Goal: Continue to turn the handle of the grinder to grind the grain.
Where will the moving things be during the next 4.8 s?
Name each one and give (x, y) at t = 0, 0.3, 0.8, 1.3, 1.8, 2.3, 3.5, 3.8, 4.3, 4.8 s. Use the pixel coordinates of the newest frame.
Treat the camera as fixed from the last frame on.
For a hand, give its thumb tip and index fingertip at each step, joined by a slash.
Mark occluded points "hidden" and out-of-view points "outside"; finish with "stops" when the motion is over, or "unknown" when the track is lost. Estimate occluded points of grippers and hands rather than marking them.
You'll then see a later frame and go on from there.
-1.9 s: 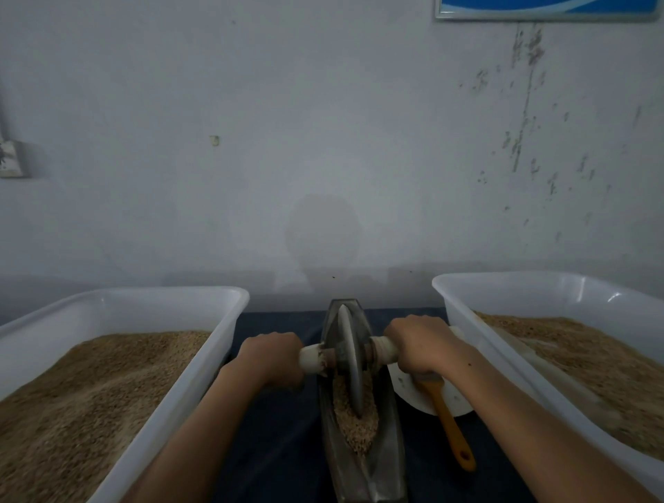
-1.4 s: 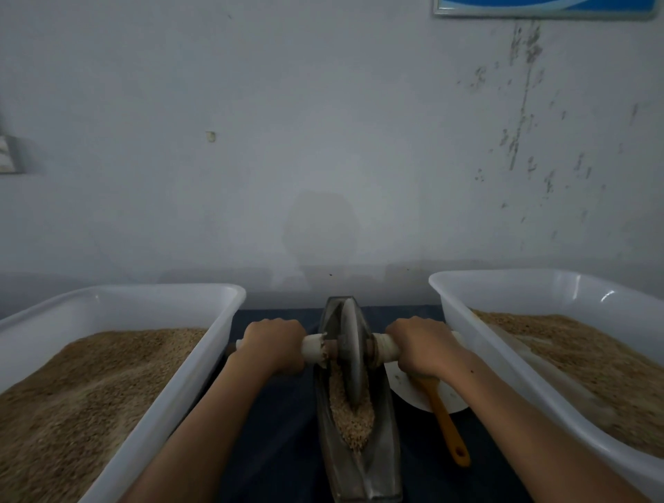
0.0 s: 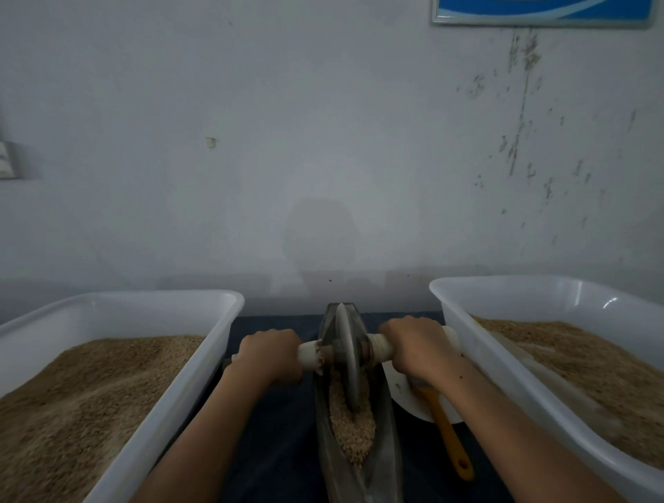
metal grinding wheel with white handles: (349, 354) (353, 366) (349, 357) (350, 366) (351, 366) (350, 361) (353, 369) (349, 357) (350, 364) (352, 363)
left hand: (297, 373)/(294, 354) (288, 396)/(288, 385) (293, 382)/(292, 362) (293, 392)/(292, 380) (303, 371)/(299, 354) (308, 375)/(293, 360) (297, 371)/(297, 355) (305, 364)/(304, 346) (304, 368)/(299, 356) (301, 374)/(296, 359)
right hand: (398, 349)/(387, 343) (407, 379)/(399, 371) (397, 352)/(384, 345) (398, 369)/(392, 359) (397, 365)/(394, 358) (412, 376)/(402, 350) (398, 372)/(393, 354) (396, 355)/(385, 332) (404, 361)/(392, 343) (404, 362)/(399, 351)

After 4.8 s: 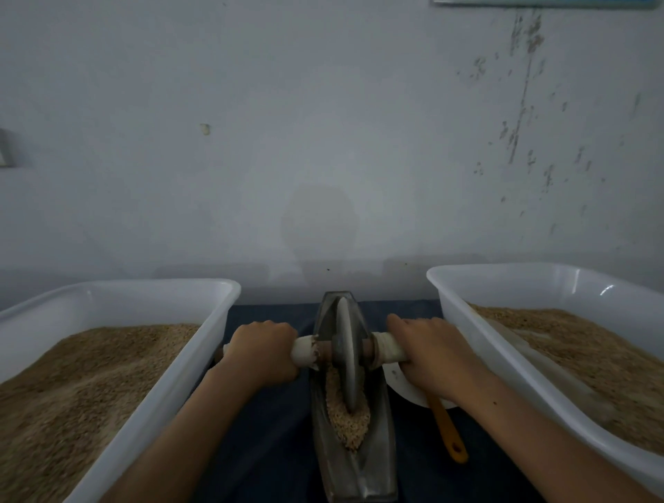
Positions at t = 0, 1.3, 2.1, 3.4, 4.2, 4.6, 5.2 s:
left hand: (297, 361)/(293, 347) (295, 346)/(293, 336) (297, 350)/(292, 336) (292, 361)/(291, 342) (290, 377)/(290, 357) (300, 341)/(294, 331) (294, 354)/(292, 346)
right hand: (400, 349)/(395, 338) (398, 338)/(391, 332) (397, 339)/(391, 332) (400, 354)/(397, 350) (402, 351)/(399, 352) (394, 337)/(385, 330) (383, 336)/(387, 332)

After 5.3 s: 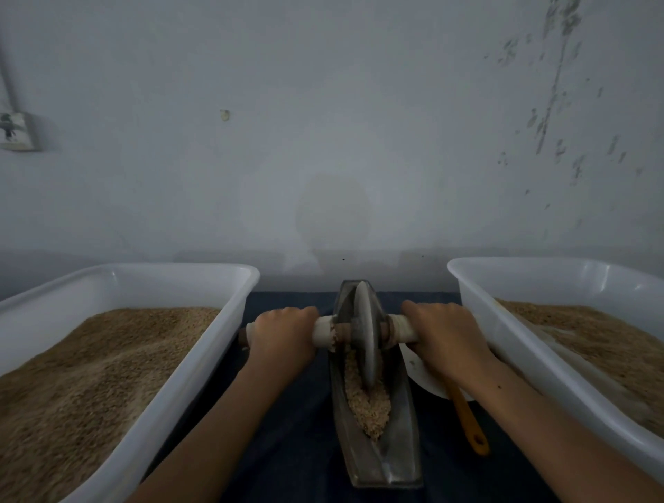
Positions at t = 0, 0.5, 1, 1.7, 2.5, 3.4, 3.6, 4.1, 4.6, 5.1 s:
metal grinding wheel with white handles: (366, 332) (368, 346) (360, 335) (369, 332) (365, 333) (366, 337) (365, 345) (363, 334) (368, 341) (370, 344)
left hand: (316, 329)/(314, 321) (312, 357)/(310, 337) (314, 339)/(310, 333) (321, 323)/(317, 313) (316, 328)/(312, 320) (314, 337)/(312, 327) (309, 362)/(309, 341) (314, 333)/(311, 319) (316, 343)/(312, 327) (318, 344)/(314, 327)
right hand: (404, 325)/(408, 321) (414, 342)/(415, 342) (415, 335)/(405, 320) (419, 335)/(409, 320) (418, 329)/(406, 320) (415, 332)/(409, 326) (415, 338)/(412, 336) (417, 333)/(404, 321) (416, 335)/(412, 330) (420, 348)/(421, 344)

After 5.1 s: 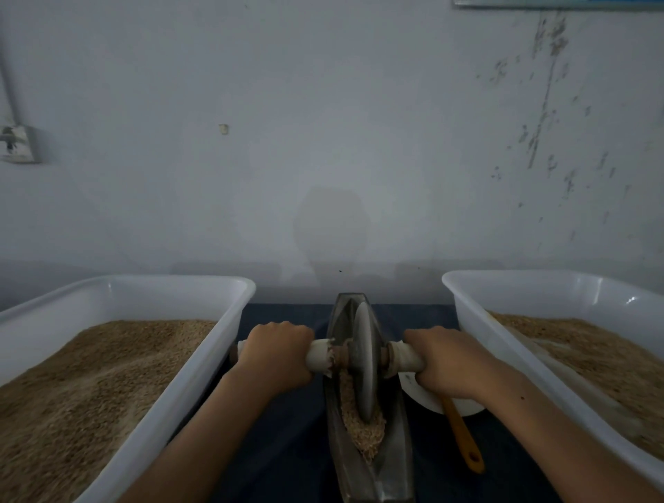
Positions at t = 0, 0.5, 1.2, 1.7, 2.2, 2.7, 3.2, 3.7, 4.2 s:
metal grinding wheel with white handles: (365, 358) (361, 349) (359, 348) (359, 356) (358, 345) (369, 359) (357, 346) (355, 345) (361, 359)
left hand: (313, 357)/(310, 340) (318, 353)/(306, 327) (319, 361)/(312, 339) (311, 366)/(313, 347) (326, 352)/(313, 322) (326, 353)/(324, 331) (311, 350)/(313, 333) (309, 355)/(308, 333) (302, 369)/(307, 342)
right hand: (415, 362)/(415, 358) (396, 347)/(403, 335) (403, 347)/(398, 326) (405, 353)/(401, 340) (402, 348)/(399, 316) (408, 370)/(408, 344) (408, 346)/(396, 324) (418, 340)/(394, 319) (423, 353)/(407, 338)

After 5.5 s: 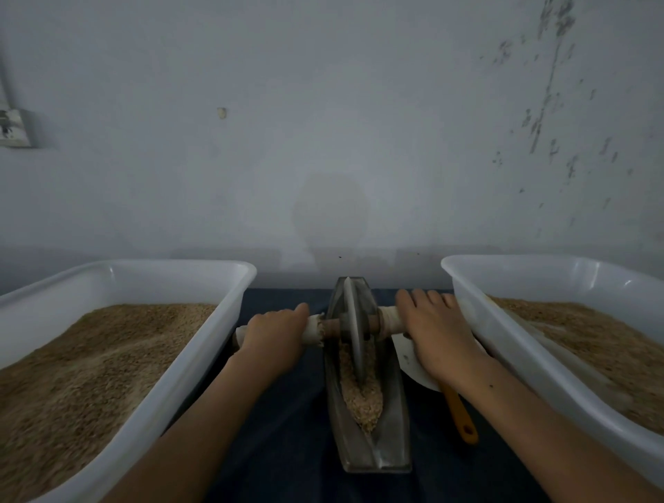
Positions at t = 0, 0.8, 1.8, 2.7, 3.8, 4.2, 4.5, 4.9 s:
metal grinding wheel with white handles: (354, 326) (357, 324) (358, 333) (358, 329) (357, 339) (361, 326) (360, 336) (357, 327)
left hand: (303, 336)/(303, 317) (307, 328)/(311, 310) (304, 337)/(307, 328) (305, 332)/(305, 324) (297, 353)/(297, 335) (308, 322)/(307, 310) (300, 345)/(300, 328) (304, 328)/(302, 316)
right hand: (409, 322)/(394, 298) (414, 328)/(398, 300) (412, 330)/(403, 320) (414, 328)/(403, 317) (413, 330)/(408, 326) (418, 331)/(408, 314) (418, 332)/(418, 331) (417, 329)/(403, 311)

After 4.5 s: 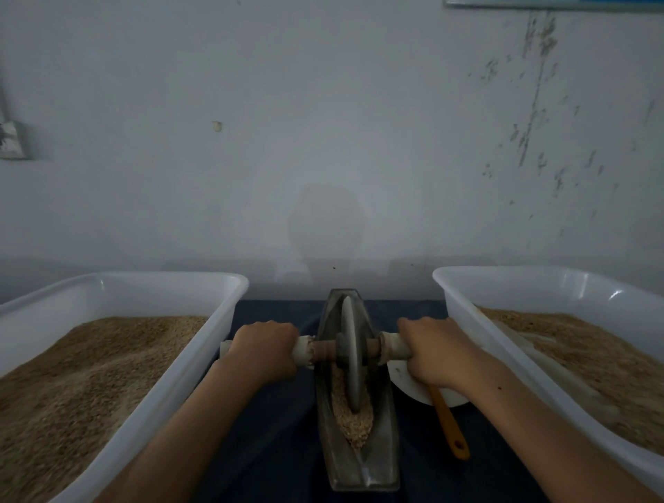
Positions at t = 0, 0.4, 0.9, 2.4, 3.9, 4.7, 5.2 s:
left hand: (292, 358)/(292, 341) (296, 341)/(293, 329) (288, 373)/(287, 352) (291, 354)/(289, 338) (294, 339)/(291, 330) (293, 341)/(292, 327) (289, 359)/(287, 343)
right hand: (409, 345)/(409, 344) (408, 342)/(394, 323) (404, 344)/(404, 343) (410, 345)/(397, 332) (409, 333)/(394, 320) (407, 335)/(392, 318) (402, 341)/(399, 337)

